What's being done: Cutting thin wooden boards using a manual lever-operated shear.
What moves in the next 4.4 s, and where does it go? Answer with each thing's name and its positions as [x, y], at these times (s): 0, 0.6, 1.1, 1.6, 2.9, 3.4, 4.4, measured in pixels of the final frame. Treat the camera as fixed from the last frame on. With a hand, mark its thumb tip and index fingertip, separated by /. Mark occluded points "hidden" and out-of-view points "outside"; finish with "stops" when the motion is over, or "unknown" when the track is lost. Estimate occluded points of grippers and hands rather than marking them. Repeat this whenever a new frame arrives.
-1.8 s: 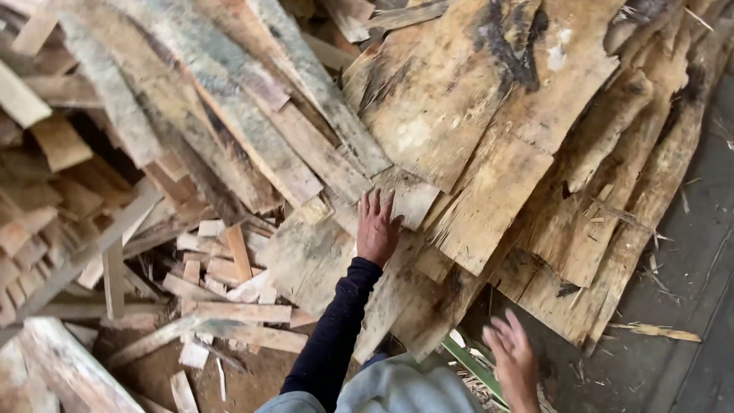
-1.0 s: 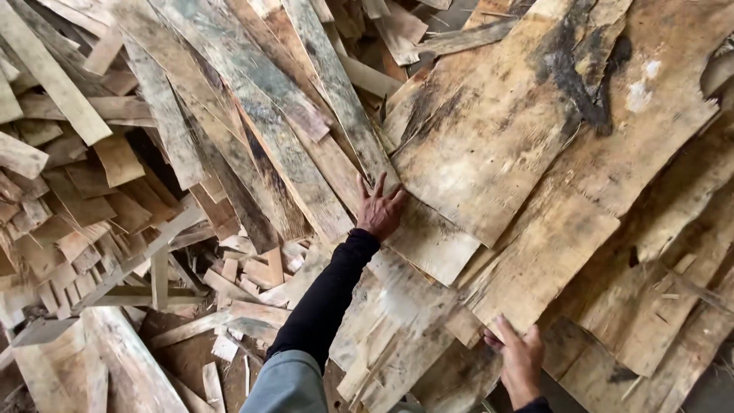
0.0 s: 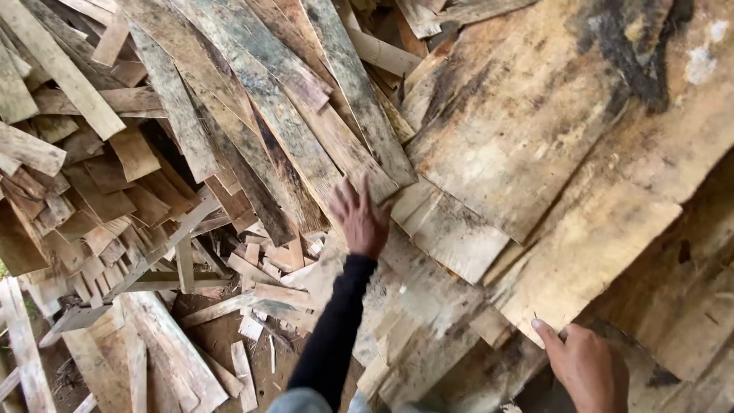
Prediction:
wide thin wooden board with dark stain and jagged end: [539, 115] [539, 115] [539, 115] [539, 115] [539, 115] [567, 157] [571, 180]
bunch of long narrow weathered wood strips: [281, 103] [294, 118] [310, 135] [253, 96] [214, 90] [263, 83] [263, 83]
left hand: [389, 203]/[359, 176] [341, 251]/[339, 260] [360, 258]/[353, 259] [292, 203]/[295, 203] [285, 186]/[280, 180] [420, 247]/[401, 225] [410, 265]/[416, 251]
right hand: [534, 319]/[561, 353] [398, 176]/[418, 120] [354, 164]/[390, 126] [303, 84]/[317, 37] [437, 220]/[464, 191] [542, 271]/[594, 263] [545, 341]/[563, 324]

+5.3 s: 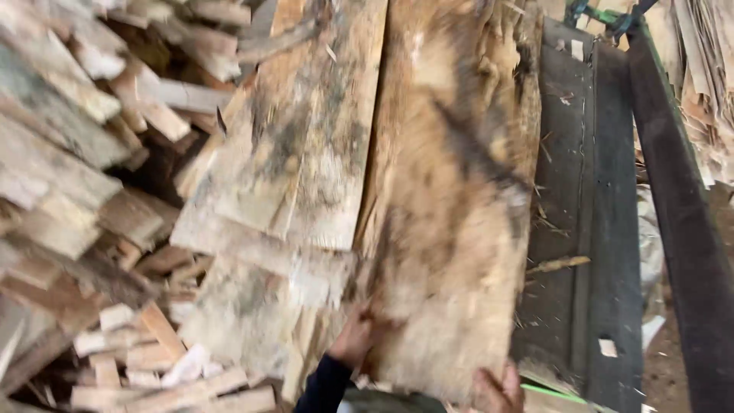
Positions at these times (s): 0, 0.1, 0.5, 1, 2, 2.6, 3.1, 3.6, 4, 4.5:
wide thin wooden board with dark stain and jagged end: [447, 229] [535, 244] [694, 333] [544, 299] [551, 321] [457, 290] [473, 292] [486, 293] [543, 316] [609, 261]
left hand: [379, 314]/[391, 313] [441, 312]/[463, 318] outside/[624, 374] [474, 364]/[474, 347] outside outside unknown
right hand: [483, 375]/[496, 352] [523, 398]/[534, 378] outside outside outside [585, 324]/[605, 301] [599, 291]/[592, 288] [606, 389]/[602, 371] [553, 393]/[548, 376] [649, 340]/[643, 324]

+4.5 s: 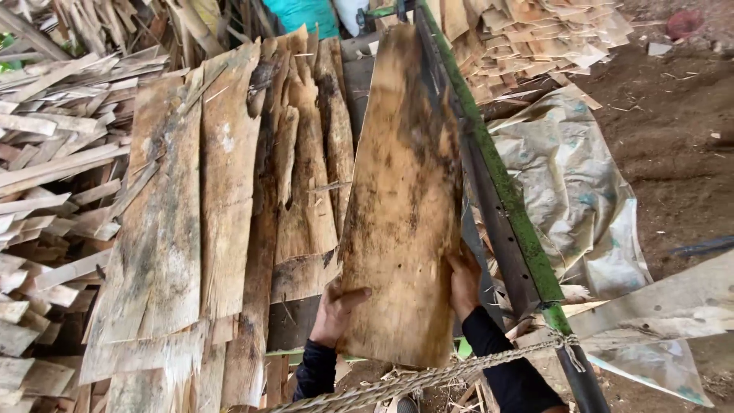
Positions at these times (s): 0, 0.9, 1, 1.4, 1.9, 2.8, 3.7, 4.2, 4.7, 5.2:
wide thin wooden board with dark stain and jagged end: [404, 206] [392, 240] [392, 235] [423, 164] [392, 217] [405, 226] [403, 227] [409, 244] [407, 220] [410, 196]
green shear lever with long blade and black handle: [505, 212] [505, 212] [505, 212] [505, 212] [505, 212] [505, 212] [505, 212] [505, 212] [457, 192] [457, 187]
left hand: [356, 297]/[365, 298] [351, 301]/[359, 305] [356, 289]/[363, 289] [363, 283]/[370, 276] [360, 290]/[363, 290] [379, 297]/[379, 291] [386, 327]/[383, 312] [383, 341]/[380, 320] [386, 303]/[382, 284] [389, 266]/[384, 251]
right hand: [448, 253]/[455, 239] [438, 258]/[457, 248] [438, 248]/[456, 240] [449, 245]/[467, 230] [438, 252]/[452, 233] [453, 290]/[476, 259] [455, 340]/[452, 339] [499, 343]/[494, 333] [534, 360]/[541, 354] [529, 351]/[546, 326]

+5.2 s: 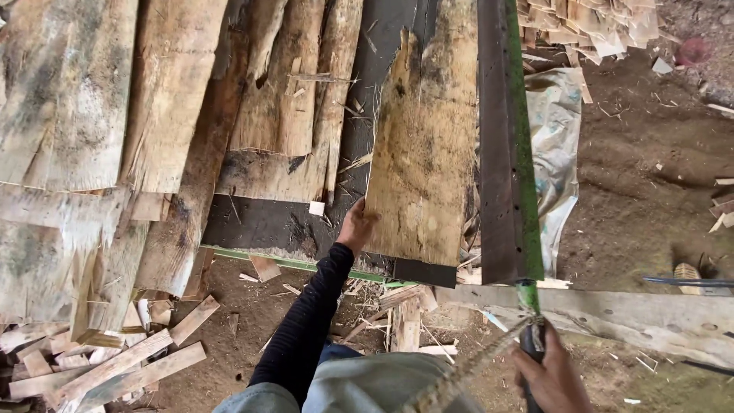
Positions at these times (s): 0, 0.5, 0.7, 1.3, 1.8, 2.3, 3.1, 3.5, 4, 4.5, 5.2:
wide thin wooden board with dark stain and jagged end: [427, 143] [425, 146] [419, 139] [407, 136] [434, 111] [404, 138] [427, 144] [434, 132] [431, 135] [419, 132] [394, 174]
green shear lever with long blade and black handle: [507, 161] [490, 165] [510, 162] [554, 159] [563, 176] [570, 172] [539, 169] [527, 160] [555, 156] [507, 166] [545, 194]
left hand: [378, 216]/[375, 196] [374, 219]/[367, 196] [356, 220]/[351, 205] [439, 221]/[417, 192] [386, 191]/[388, 185] [353, 199]/[353, 191] [385, 220]/[381, 194] [388, 203]/[384, 180] [386, 195]/[378, 178] [374, 206]/[374, 180] [328, 273]/[328, 246]
right hand: [508, 346]/[527, 324] [460, 333]/[474, 322] [482, 339]/[498, 328] [503, 337]/[526, 331] [503, 348]/[531, 329] [513, 346]/[534, 340] [510, 349]/[541, 318] [503, 341]/[538, 312] [548, 348]/[569, 318] [488, 339]/[506, 326] [431, 319]/[438, 292]

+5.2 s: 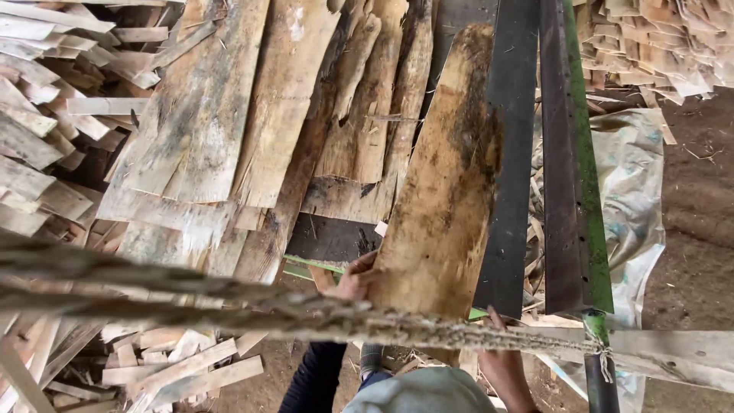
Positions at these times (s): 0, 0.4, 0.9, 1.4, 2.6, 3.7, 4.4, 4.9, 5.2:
wide thin wooden board with dark stain and jagged end: [445, 195] [436, 211] [344, 225] [311, 246] [339, 200] [344, 249] [421, 250] [369, 264] [363, 257]
green shear lever with long blade and black handle: [571, 189] [571, 189] [571, 189] [571, 189] [562, 200] [587, 200] [578, 208] [573, 215] [576, 216]
left hand: [382, 274]/[383, 251] [380, 321]/[372, 280] [203, 340]/[208, 325] [220, 316]/[230, 294] [272, 189]/[277, 182] [276, 257]/[283, 245] [362, 269]/[371, 264] [306, 261]/[312, 258] [317, 250]/[325, 241]
right hand: [474, 337]/[482, 312] [441, 301]/[445, 289] [422, 266]/[450, 254] [380, 260]/[376, 265] [547, 374]/[563, 371] [569, 359]/[580, 364] [559, 362]/[572, 353] [565, 353]/[574, 355] [565, 354]/[576, 356]

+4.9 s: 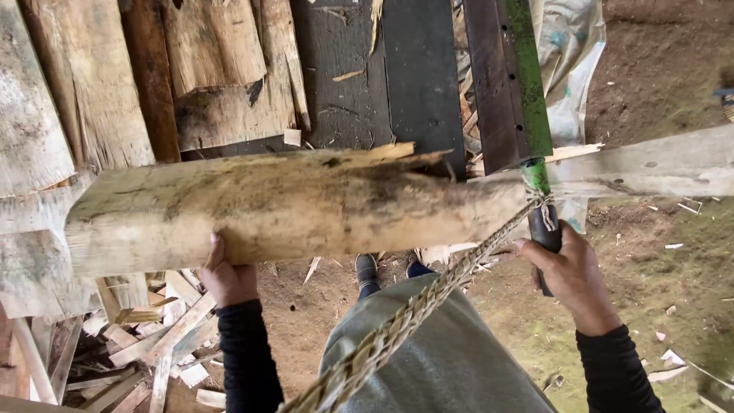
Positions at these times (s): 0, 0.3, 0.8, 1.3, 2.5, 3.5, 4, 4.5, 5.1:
wide thin wooden board with dark stain and jagged end: [292, 212] [271, 215] [321, 146] [400, 186] [414, 195] [359, 222] [312, 192] [279, 222] [214, 173]
green shear lever with long blade and black handle: [507, 80] [509, 82] [514, 84] [499, 79] [487, 85] [514, 98] [514, 98] [514, 98] hidden
left hand: [211, 239]/[217, 232] [203, 231]/[210, 214] [291, 196]/[300, 195] [306, 197]/[317, 190] [340, 219]/[356, 213] [301, 242]/[311, 241] [258, 233]/[266, 220] [202, 238]/[207, 235] [229, 252]/[236, 243]
right hand: [522, 245]/[531, 242] [522, 247]/[533, 244] [523, 250]/[531, 240] [510, 248]/[528, 238] [509, 244]/[527, 236] [531, 240]/[519, 227] [456, 253]/[452, 248] [529, 264]/[537, 248] [493, 252]/[487, 235]

